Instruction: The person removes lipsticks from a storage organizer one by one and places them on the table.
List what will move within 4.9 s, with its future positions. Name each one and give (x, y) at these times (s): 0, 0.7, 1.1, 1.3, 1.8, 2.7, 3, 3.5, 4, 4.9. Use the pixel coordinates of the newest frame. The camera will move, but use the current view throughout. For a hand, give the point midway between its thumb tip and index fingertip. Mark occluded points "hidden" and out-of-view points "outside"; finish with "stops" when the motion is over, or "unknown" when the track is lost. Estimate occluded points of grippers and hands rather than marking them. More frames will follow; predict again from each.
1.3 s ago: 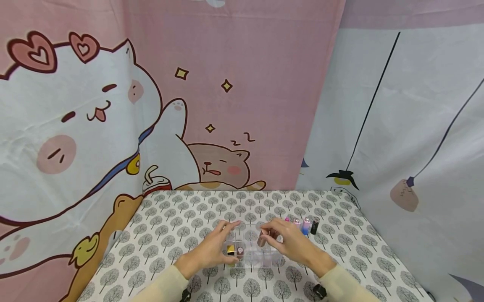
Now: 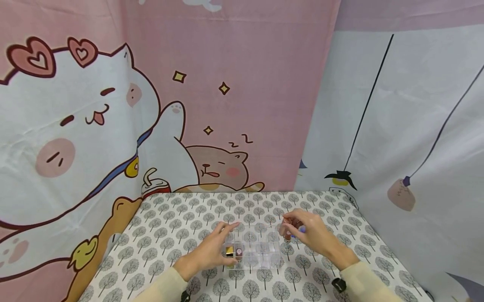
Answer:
rose-gold lipstick tube: (284, 229) (294, 227) (297, 228) (298, 231) (298, 235) (297, 240) (297, 241) (297, 241) (298, 240) hidden
right hand: (290, 223) (301, 220) (304, 221) (304, 224) (303, 229) (302, 234) (301, 234) (301, 234) (303, 232) (286, 229)

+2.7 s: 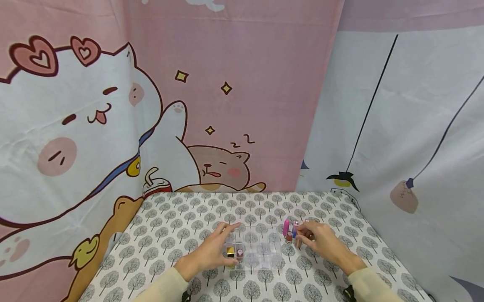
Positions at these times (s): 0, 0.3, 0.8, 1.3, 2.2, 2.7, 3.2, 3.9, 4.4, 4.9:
right hand: (303, 235) (302, 235) (302, 235) (304, 233) (288, 230) (265, 239) (246, 252) (241, 257) (241, 256) (242, 248)

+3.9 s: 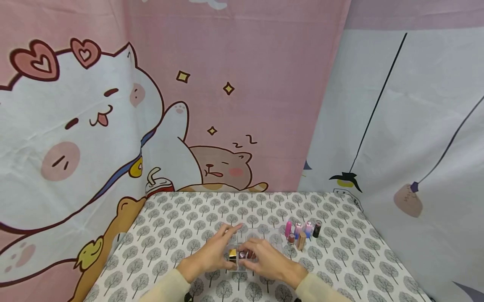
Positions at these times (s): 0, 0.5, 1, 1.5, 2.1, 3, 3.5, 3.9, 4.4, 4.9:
red lipstick with a clear and silver cap: (242, 255) (243, 254) (243, 250) (249, 246) (262, 238) (291, 228) (306, 225) (312, 224) (313, 229) (313, 233)
right hand: (243, 259) (243, 258) (245, 251) (253, 239) (265, 235) (299, 223) (313, 221) (318, 221) (320, 227) (318, 232)

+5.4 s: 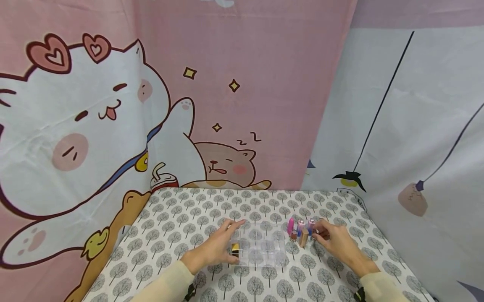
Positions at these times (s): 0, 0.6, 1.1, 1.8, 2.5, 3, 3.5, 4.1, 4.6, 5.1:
right hand: (319, 234) (322, 231) (311, 223) (266, 236) (249, 242) (243, 248) (239, 252) (238, 252) (239, 251) (240, 246)

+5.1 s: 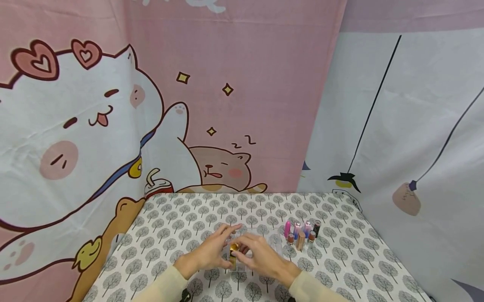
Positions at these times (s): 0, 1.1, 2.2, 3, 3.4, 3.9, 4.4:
gold and black square lipstick: (234, 251) (244, 244) (265, 232) (285, 222) (295, 219) (309, 219) (320, 221)
right hand: (236, 251) (248, 240) (272, 231) (293, 221) (306, 217) (318, 216) (329, 218)

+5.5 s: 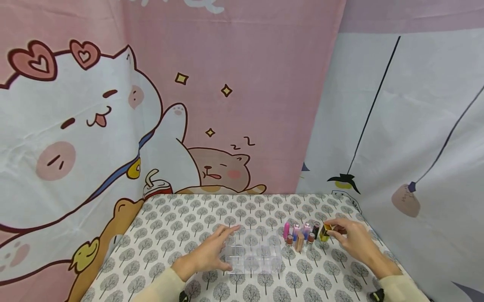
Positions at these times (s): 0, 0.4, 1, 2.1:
gold and black square lipstick: (325, 232) (322, 237) (319, 240) (319, 242)
right hand: (333, 230) (329, 234) (326, 237) (324, 230)

